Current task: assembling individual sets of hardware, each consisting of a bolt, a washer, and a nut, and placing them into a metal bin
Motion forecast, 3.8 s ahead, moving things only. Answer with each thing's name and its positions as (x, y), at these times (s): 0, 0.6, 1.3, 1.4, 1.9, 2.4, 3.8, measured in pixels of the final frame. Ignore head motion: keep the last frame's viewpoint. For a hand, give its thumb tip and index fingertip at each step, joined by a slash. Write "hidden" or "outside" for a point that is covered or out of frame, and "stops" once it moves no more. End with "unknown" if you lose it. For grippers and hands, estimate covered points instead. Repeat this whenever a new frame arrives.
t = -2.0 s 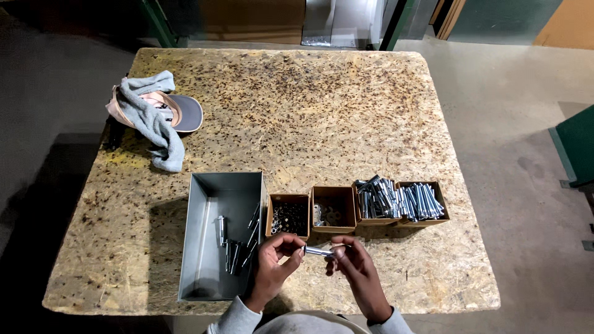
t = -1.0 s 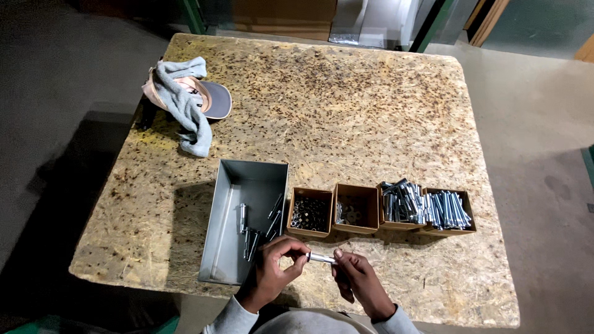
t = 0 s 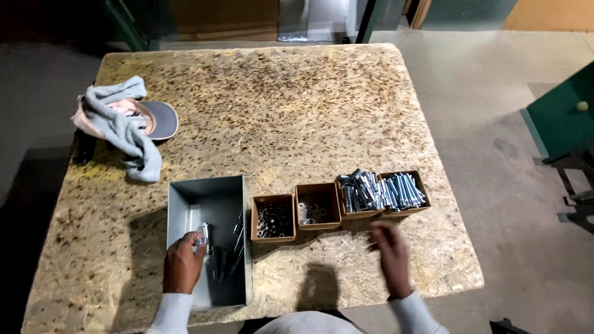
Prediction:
silver threaded bolt: hidden hidden (424, 201) (421, 201) (410, 209) (400, 212) (380, 241)
left hand: (204, 243)/(202, 236) (351, 211)/(351, 195) (367, 206)/(367, 185) (364, 206)/(366, 186) (360, 207)/(361, 186) (360, 193)/(361, 181) (319, 202)/(322, 204)
right hand: (372, 231)/(368, 227) (406, 207)/(413, 198) (417, 205)/(421, 204) (418, 208)/(421, 208) (412, 222)/(412, 220) (403, 226)/(404, 221) (388, 248)/(378, 241)

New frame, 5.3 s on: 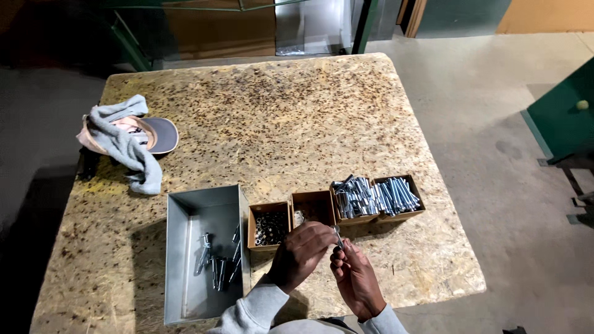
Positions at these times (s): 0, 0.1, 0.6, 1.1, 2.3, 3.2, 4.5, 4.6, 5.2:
silver threaded bolt: (339, 239) (337, 239) (324, 240) (314, 243) (259, 272) (279, 266) (305, 265) stops
silver metal sleeve: hidden hidden (325, 242) (313, 245) (258, 275) (279, 267) (304, 265) stops
flat steel washer: (334, 229) (333, 228) (323, 232) (315, 236) (260, 266) (278, 259) hidden hidden hidden
left hand: (333, 241)/(336, 238) (331, 246)/(330, 234) (325, 254)/(323, 243) (311, 254)/(311, 245) (271, 279)/(270, 270) (281, 278)/(279, 275) (303, 265)/(299, 277) (304, 264)/(299, 276) (305, 273)/(311, 261)
right hand: (346, 242)/(345, 247) (343, 241)/(341, 244) (330, 243)/(328, 230) (316, 245)/(311, 232) (269, 218)/(270, 223) (278, 245)/(271, 242) (312, 266)/(307, 263) (312, 265)/(308, 260) (316, 265)/(309, 257)

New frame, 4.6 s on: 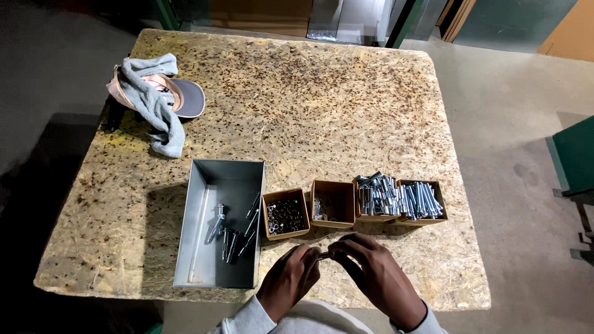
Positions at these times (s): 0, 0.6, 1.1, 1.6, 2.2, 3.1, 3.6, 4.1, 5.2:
silver threaded bolt: (324, 255) (326, 256) (328, 253) (330, 255) (330, 254) (328, 252) (319, 254) (296, 257) (245, 214)
silver metal sleeve: (323, 255) (325, 256) (327, 253) (329, 255) (329, 254) (326, 252) (317, 254) (293, 257) hidden
left hand: (320, 255)/(312, 266) (320, 264)/(328, 254) (327, 261)/(330, 251) (328, 260)/(330, 252) (328, 262)/(330, 250) (322, 259)/(325, 248) (315, 262)/(317, 248) (294, 265)/(287, 265) (251, 219)/(252, 211)
right hand: (332, 258)/(328, 253) (336, 259)/(330, 250) (341, 259)/(334, 248) (340, 257)/(342, 250) (337, 254)/(352, 260) (338, 259)/(348, 257) (329, 259)/(330, 253) (309, 258)/(306, 250) (421, 212)/(424, 210)

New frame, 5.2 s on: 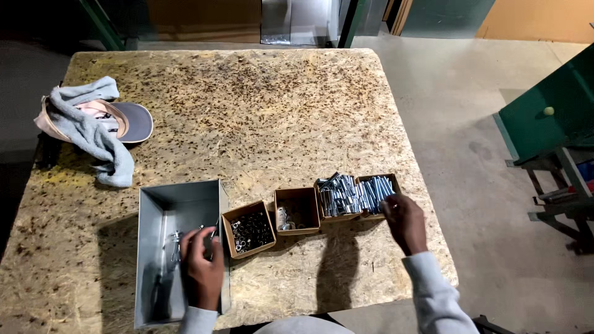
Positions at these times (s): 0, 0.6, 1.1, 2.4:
silver threaded bolt: hidden (376, 192) (294, 237) (294, 250)
left hand: (214, 240)/(213, 231) (294, 257)/(297, 247) (302, 249)/(308, 244) (288, 268)/(291, 262)
right hand: (382, 204)/(385, 202) (373, 201)/(373, 193) (312, 250)/(307, 244) (329, 225)/(334, 197)

